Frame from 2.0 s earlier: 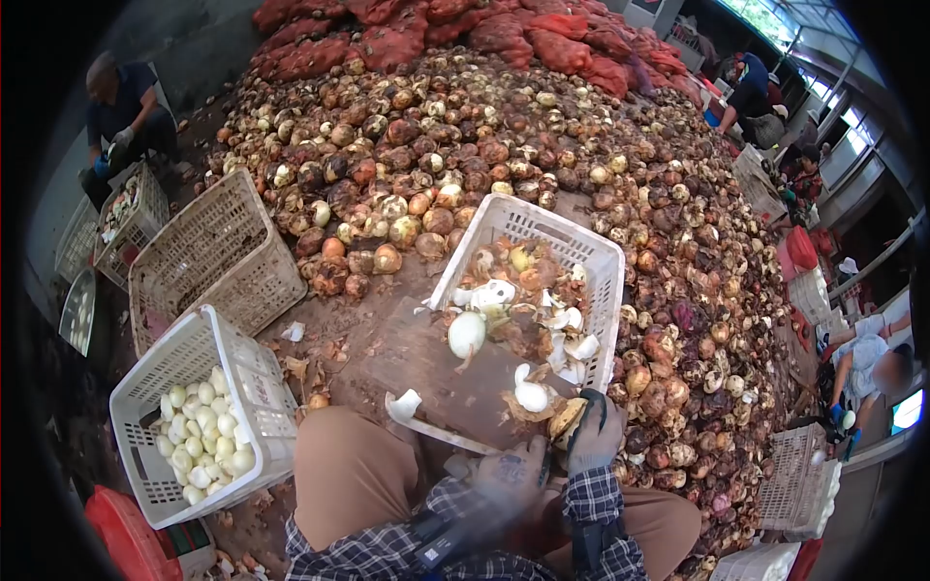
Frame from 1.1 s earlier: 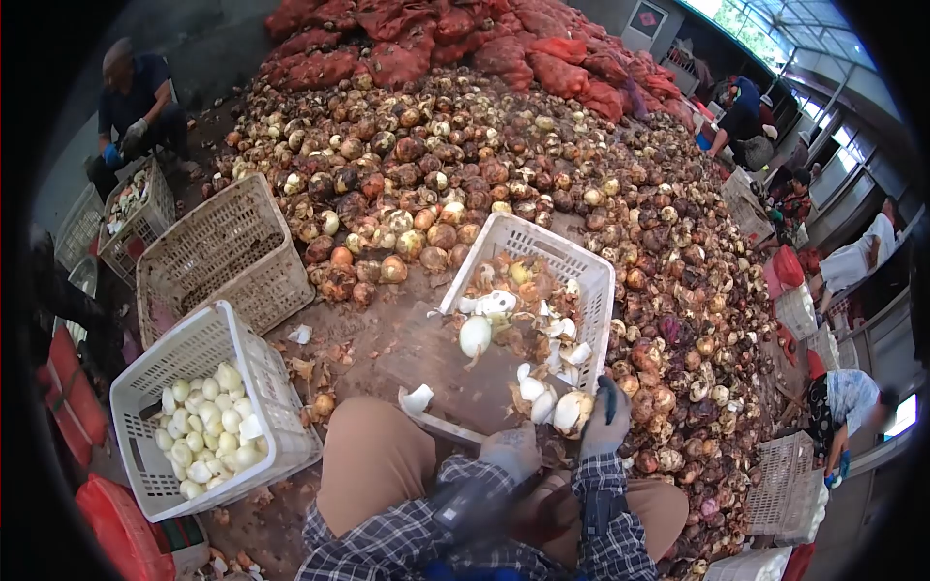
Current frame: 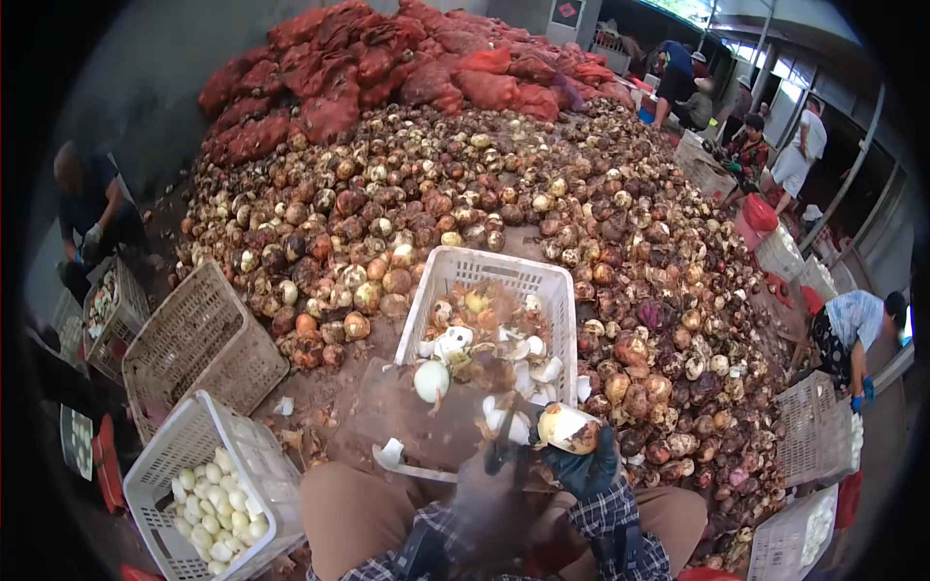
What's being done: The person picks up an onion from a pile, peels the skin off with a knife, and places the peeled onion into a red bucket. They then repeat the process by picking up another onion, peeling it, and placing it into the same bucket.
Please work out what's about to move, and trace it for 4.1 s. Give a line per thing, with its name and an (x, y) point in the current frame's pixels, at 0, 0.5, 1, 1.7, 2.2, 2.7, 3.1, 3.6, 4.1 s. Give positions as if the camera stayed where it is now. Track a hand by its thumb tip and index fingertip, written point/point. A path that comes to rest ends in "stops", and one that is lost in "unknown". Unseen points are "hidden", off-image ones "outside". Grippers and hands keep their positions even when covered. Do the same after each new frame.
small dark-bladed knife: (506, 424) (551, 393) (570, 458) (575, 460) (565, 455) (575, 450) (578, 452) (555, 447) (524, 440)
yellowish onion, white inside: (568, 428) (572, 435) (600, 430) (612, 423) (607, 425) (606, 428) (614, 424) (614, 424) (593, 435)
left hand: (514, 458)/(507, 447) (535, 444)/(532, 414) (542, 483)/(561, 454) (549, 490)/(567, 453) (533, 488)/(546, 448) (542, 482)/(563, 450) (548, 486)/(564, 449) (528, 485)/(533, 451) (512, 477)/(517, 452)
right hand: (610, 423)/(560, 409) (598, 434)/(570, 412) (597, 464)/(614, 396) (633, 442)/(621, 394) (619, 446)/(620, 400) (618, 447)/(615, 397) (626, 439)/(628, 394) (595, 452)/(637, 397) (578, 465)/(606, 405)

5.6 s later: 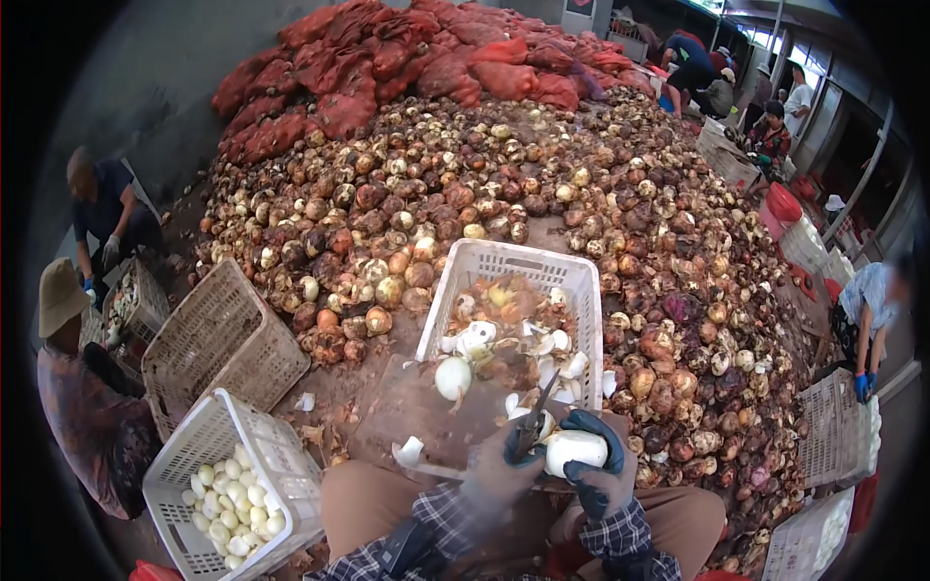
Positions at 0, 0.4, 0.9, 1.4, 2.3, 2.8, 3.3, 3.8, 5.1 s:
small dark-bladed knife: (539, 404) (532, 407) (545, 409) (539, 415) (513, 413) (540, 437) (536, 433) (523, 410) (510, 390)
yellowish onion, white inside: (575, 453) (590, 443) (579, 456) (578, 457) (596, 440) (574, 445) (580, 448) (573, 453) (595, 444)
left hand: (546, 456)/(538, 419) (551, 459)/(545, 421) (547, 463)/(542, 428) (551, 452)/(550, 432) (536, 424)/(519, 388) (550, 465)/(546, 419) (549, 453)/(547, 420) (542, 441)/(542, 424) (530, 406)/(514, 375)
right hand: (575, 473)/(583, 418) (600, 461)/(598, 410) (571, 478)/(582, 420) (593, 460)/(572, 422) (624, 442)/(592, 403) (571, 466)/(580, 413) (587, 463)/(579, 414) (576, 468)/(573, 412) (640, 430)/(583, 413)

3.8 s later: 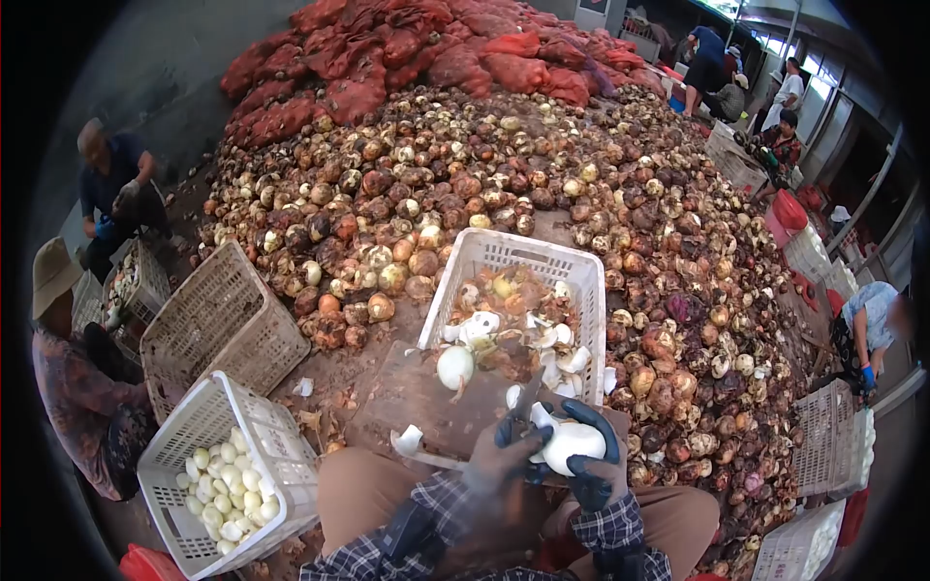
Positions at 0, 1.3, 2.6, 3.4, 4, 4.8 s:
small dark-bladed knife: (526, 402) (513, 382) (486, 407) (534, 371) (521, 374) (548, 394)
yellowish onion, white inside: (574, 447) (596, 440) outside hidden hidden hidden
large reddish-brown onion: (658, 385) (658, 385) (658, 385) (666, 399) (681, 403) (557, 433)
left hand: (543, 435)/(544, 417) (533, 398)/(519, 367) (478, 426)/(472, 424) (541, 389)/(537, 390) (527, 393)/(525, 394) (558, 419)/(553, 418)
right hand: (578, 463)/(576, 406) (642, 428)/(585, 408) outside (665, 384)/(667, 406) (702, 402)/(688, 390) (553, 439)/(574, 423)

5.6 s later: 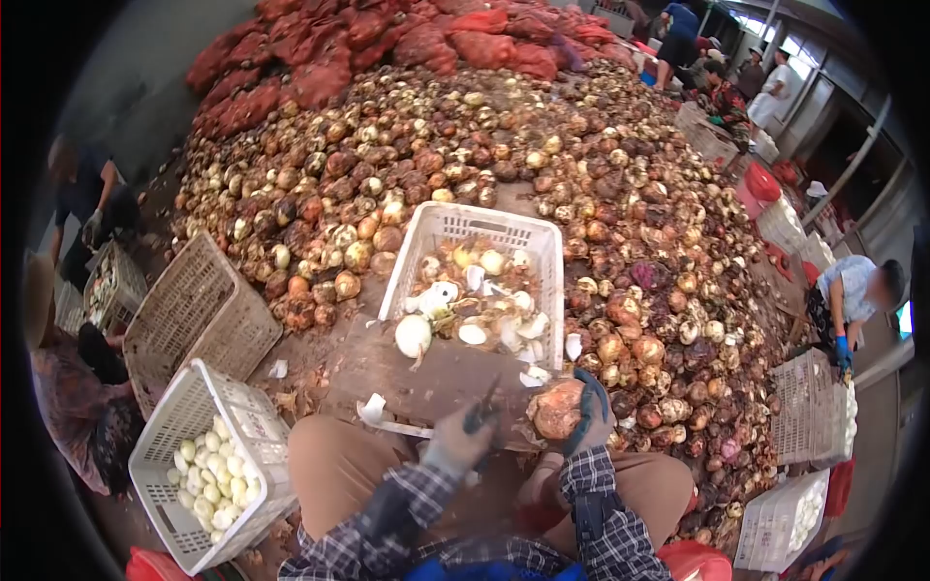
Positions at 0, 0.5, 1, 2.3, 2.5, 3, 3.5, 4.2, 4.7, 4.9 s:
small dark-bladed knife: (485, 401) (537, 438) (536, 433) hidden hidden hidden (497, 370) (515, 374) (504, 418) (513, 442)
large reddish-brown onion: (558, 410) (550, 406) (543, 403) (549, 390) (547, 395) (556, 400) (535, 401) (534, 401) (536, 416) (530, 415)
left hand: (493, 421)/(489, 407) (543, 458)/(526, 430) (540, 453)/(521, 434) (532, 429)/(522, 413) (531, 433)/(519, 420) (487, 358)/(474, 358) (504, 393)/(504, 399) (527, 400)/(519, 396) (508, 443)/(494, 407) (512, 462)/(500, 433)
right hand: (590, 386)/(581, 376) (587, 387)/(579, 374) (577, 391)/(575, 377) (551, 376)/(570, 357) (555, 374)/(565, 358) (577, 380)/(572, 362) (534, 393)/(556, 377) (538, 395)/(543, 378) (572, 394)/(555, 377) (574, 395)/(555, 379)

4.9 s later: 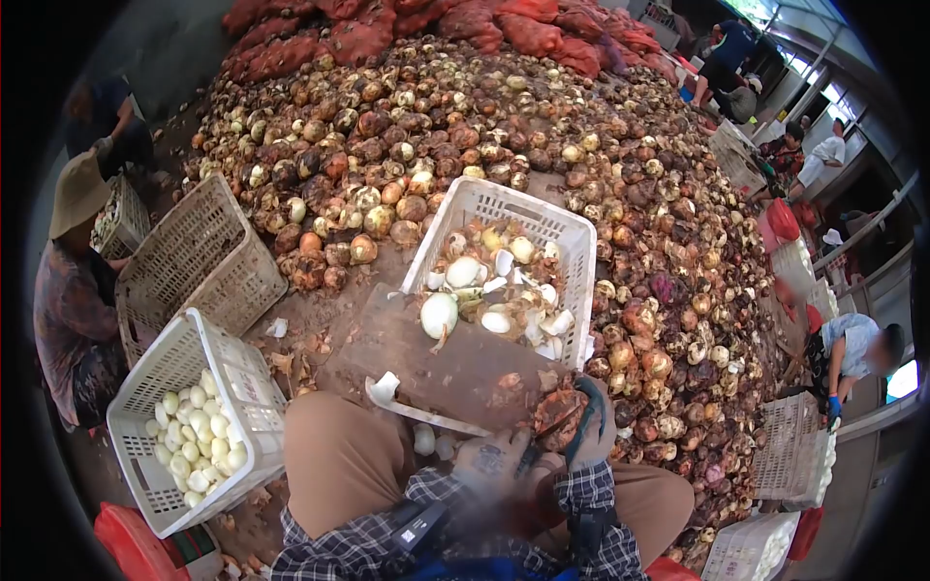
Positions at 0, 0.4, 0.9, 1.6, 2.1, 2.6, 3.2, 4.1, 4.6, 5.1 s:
small dark-bladed knife: (530, 442) (531, 440) (539, 438) (539, 442) (543, 434) (546, 428) (551, 417) hidden hidden hidden
large reddish-brown onion: (561, 417) (559, 414) (555, 412) (560, 411) (562, 405) (560, 398) (564, 389) (566, 393) (563, 388) (572, 388)
left hand: (527, 461)/(518, 430) (534, 469)/(523, 428) (538, 467)/(523, 439) (539, 473)/(521, 447) (534, 468)/(518, 441) (536, 459)/(521, 434) (547, 449)/(530, 431) (556, 439)/(530, 425) (549, 435)/(529, 416) (553, 425)/(540, 411)
right hand: (604, 402)/(583, 381) (602, 399)/(583, 379) (599, 398)/(575, 381) (597, 395)/(585, 380) (596, 384)/(581, 376) (594, 378)/(579, 371) (590, 374)/(589, 361) (565, 380)/(587, 361) (572, 359)/(574, 358) (578, 353)/(578, 356)

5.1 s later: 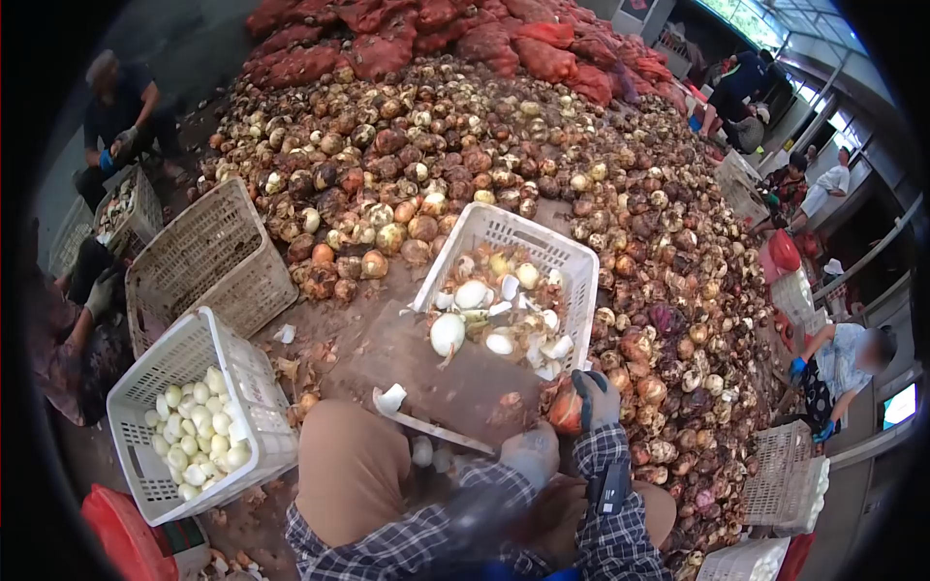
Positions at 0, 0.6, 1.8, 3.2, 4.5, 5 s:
small dark-bladed knife: hidden hidden (532, 346) (518, 405) (535, 450) (541, 444)
large reddish-brown onion: (568, 408) (561, 416) (558, 413) (579, 426) stops
left hand: (548, 442)/(536, 429) (507, 411)/(499, 400) (529, 375)/(539, 373) (499, 426)/(526, 389) (507, 484)/(509, 440) (492, 471)/(510, 429)
right hand: (575, 376)/(575, 379) (584, 409)/(579, 388) (620, 424)/(604, 387) (556, 471)/(596, 389) (590, 452)/(563, 403) (598, 443)/(569, 403)

